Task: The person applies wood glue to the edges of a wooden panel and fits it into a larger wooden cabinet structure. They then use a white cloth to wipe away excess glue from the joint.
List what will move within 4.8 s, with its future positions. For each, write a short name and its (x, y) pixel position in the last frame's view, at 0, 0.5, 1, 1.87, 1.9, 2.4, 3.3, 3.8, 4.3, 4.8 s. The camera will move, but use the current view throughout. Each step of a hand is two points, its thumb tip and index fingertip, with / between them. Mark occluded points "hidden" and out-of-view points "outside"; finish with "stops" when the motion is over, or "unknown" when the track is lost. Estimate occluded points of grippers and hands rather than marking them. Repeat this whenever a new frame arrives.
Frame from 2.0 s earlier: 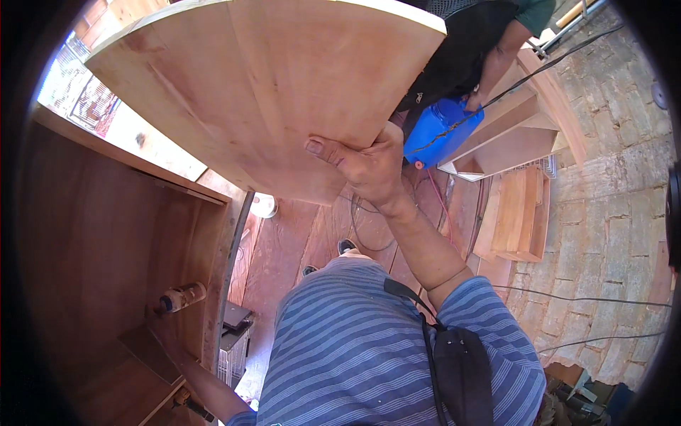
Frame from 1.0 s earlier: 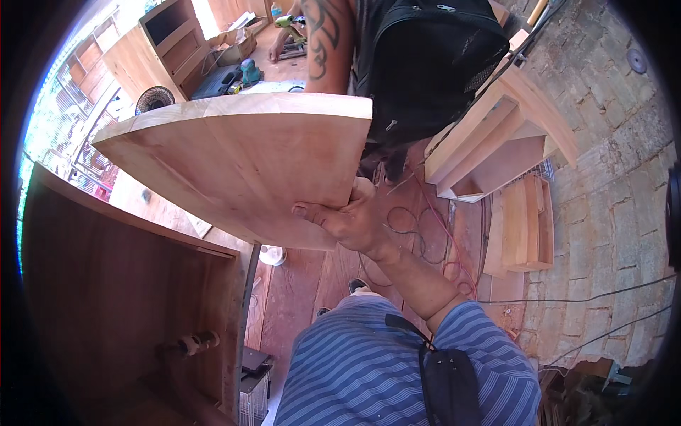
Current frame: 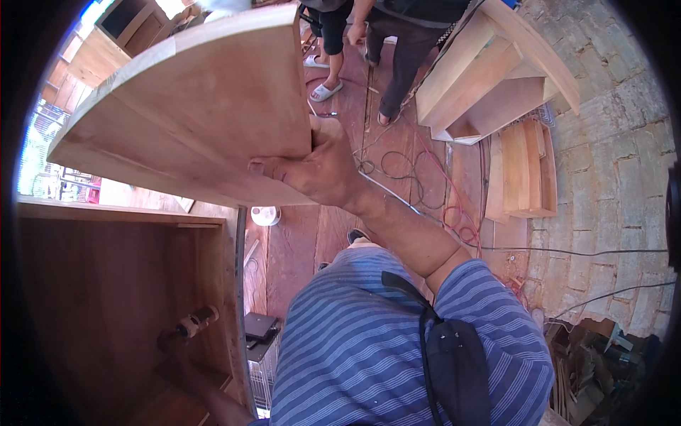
wooden panel: (202, 119) (201, 124) (229, 125) (246, 133) (246, 134) (229, 125) (217, 120) (223, 106) (230, 115) (232, 124)
right hand: (260, 167)/(260, 137) (253, 170)/(254, 142) (279, 173)/(273, 150) (310, 111)/(313, 83) (308, 110)/(311, 81) (300, 122)/(302, 95) (269, 165)/(271, 149) (265, 153)/(269, 134) (306, 128)/(309, 94) (302, 116)/(307, 84)

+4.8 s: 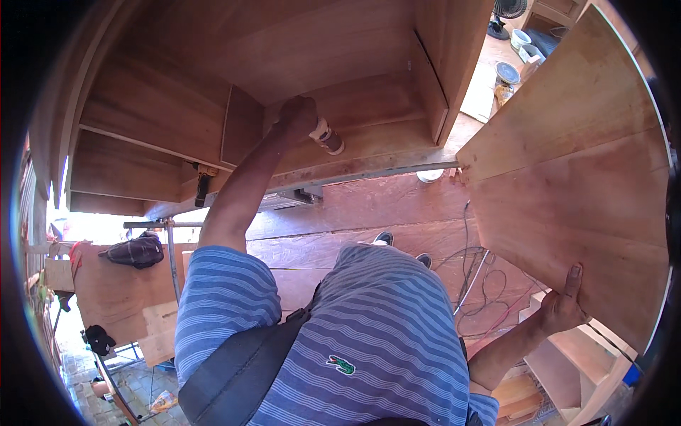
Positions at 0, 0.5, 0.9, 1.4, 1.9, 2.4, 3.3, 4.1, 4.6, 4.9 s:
wooden panel: (569, 186) (572, 184) (570, 191) (570, 190) (566, 193) (566, 194) (601, 199) (592, 235) (594, 247) (586, 190)
wood glue bottle with blue cap: (327, 136) (327, 136) (327, 136) (327, 136) (327, 136) (328, 132) (331, 138) (372, 135) (361, 142) (367, 126)
left hand: (312, 118)/(307, 112) (315, 111)/(309, 108) (311, 111)/(314, 109) (317, 112)/(318, 113) (317, 112)/(318, 115) (308, 116)/(310, 115) (319, 135)/(336, 135) (363, 126)/(360, 109) (359, 141)/(350, 115) (378, 154)/(364, 108)
right hand: (580, 266)/(601, 264) (582, 270)/(604, 269) (586, 270)/(605, 268) (586, 269)/(609, 268) (586, 271)/(607, 268) (589, 272)/(606, 267) (566, 278)/(573, 272) (570, 278)/(586, 279) (568, 278)/(579, 276) (563, 271)/(580, 265)

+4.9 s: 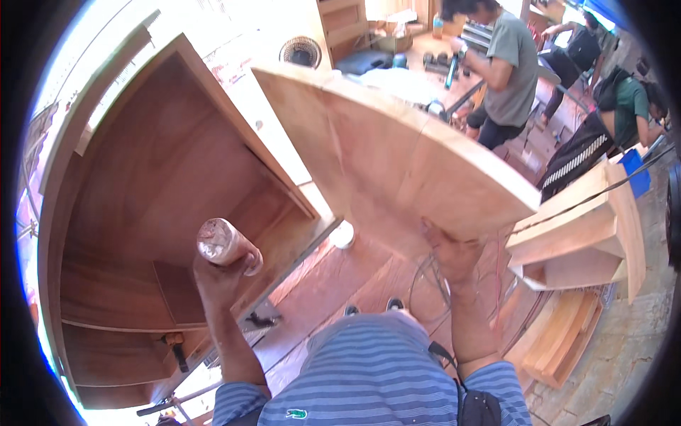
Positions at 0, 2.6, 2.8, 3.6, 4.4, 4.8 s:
wooden panel: (388, 165) (400, 206) (372, 157) (384, 155) (376, 155) (377, 152)
wood glue bottle with blue cap: (229, 246) hidden hidden (505, 2) (483, 2) outside
right hand: (423, 227)/(435, 210) (407, 193)/(421, 178) (403, 200)/(410, 190) (418, 192)/(422, 181) (411, 192)/(417, 180) (411, 194)/(416, 185)

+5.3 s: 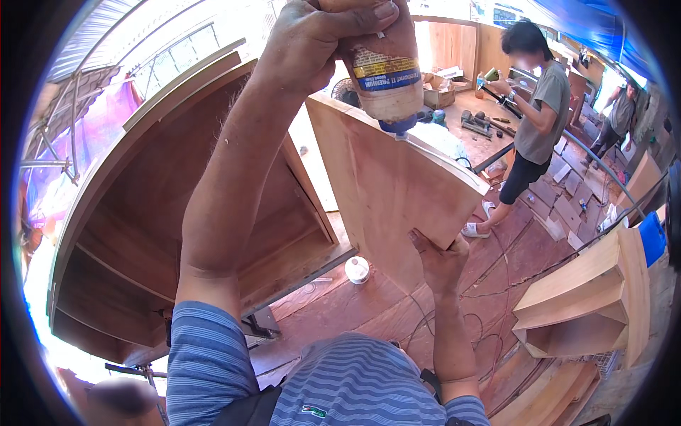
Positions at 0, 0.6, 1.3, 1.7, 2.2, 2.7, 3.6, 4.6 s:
wooden panel: (392, 192) (395, 187) (398, 185) (399, 187) (406, 191) (425, 182) (419, 185) (425, 198)
wood glue bottle with blue cap: (385, 66) (343, 53) (322, 48) (314, 47) (316, 54) (267, 80) (288, 257) (287, 270)
left hand: (396, 10)/(390, 4) (348, 10)/(342, 3) (331, 9)/(328, 2) (328, 12)/(322, 1) (329, 13)/outside (194, 79)/(198, 56) (265, 247)/(278, 244) (267, 261)/(277, 259)
right hand: (416, 233)/(422, 228) (419, 234)/(427, 225) (422, 234)/(429, 227) (423, 237)/(430, 229) (428, 238)/(435, 230) (445, 229)/(455, 219) (448, 226)/(460, 213) (453, 224)/(467, 208)

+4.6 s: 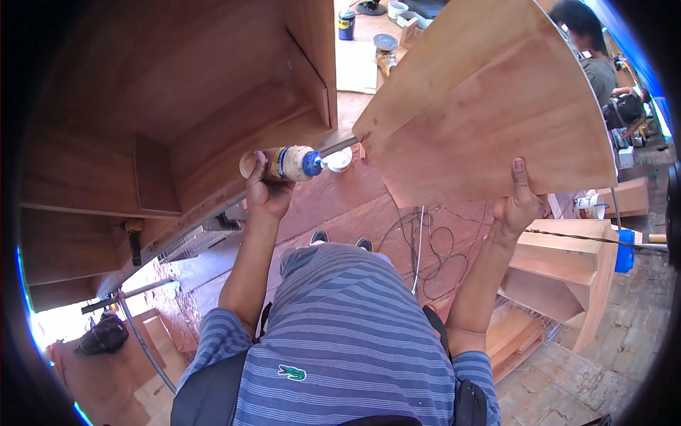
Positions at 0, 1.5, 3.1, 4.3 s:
wooden panel: (490, 117) (489, 112) (549, 148) (512, 141)
wood glue bottle with blue cap: (282, 164) (278, 126) (520, 88) (507, 92)
left hand: (257, 152)/(269, 150) (245, 113)/(262, 105) (526, 53)/(530, 52) (528, 70)/(524, 67)
right hand: (515, 161)/(532, 151) (534, 174)/(542, 169) (574, 224)/(576, 195) (511, 191)/(520, 176)

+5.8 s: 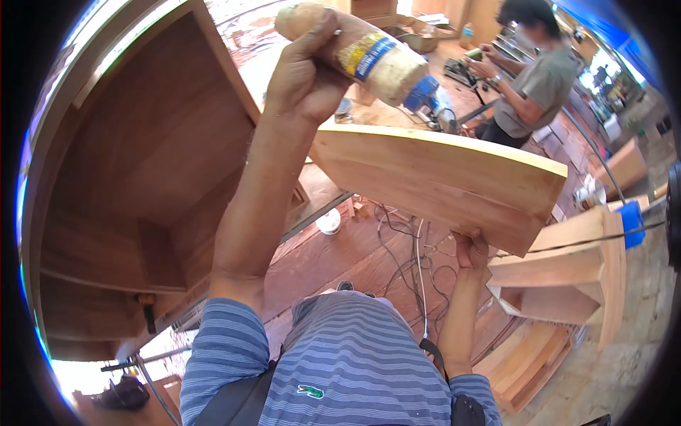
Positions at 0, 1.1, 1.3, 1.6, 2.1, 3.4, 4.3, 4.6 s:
wood glue bottle with blue cap: (360, 51) (552, 98) (545, 94) (527, 88) (484, 75) (340, 76) (307, 84) (301, 85)
left hand: (324, 16)/(339, 18) (566, 67)/(559, 56) (556, 64)/(550, 53) (540, 61)/(533, 46) (495, 52)/(488, 35) (350, 65)/(337, 51) (316, 72)/(300, 63) (311, 73)/(294, 67)
right hand: (475, 231)/(481, 210) (461, 243)/(470, 229) (464, 242)/(473, 227) (465, 240)/(474, 224) (467, 240)/(475, 223) (474, 238)/(483, 219) stops

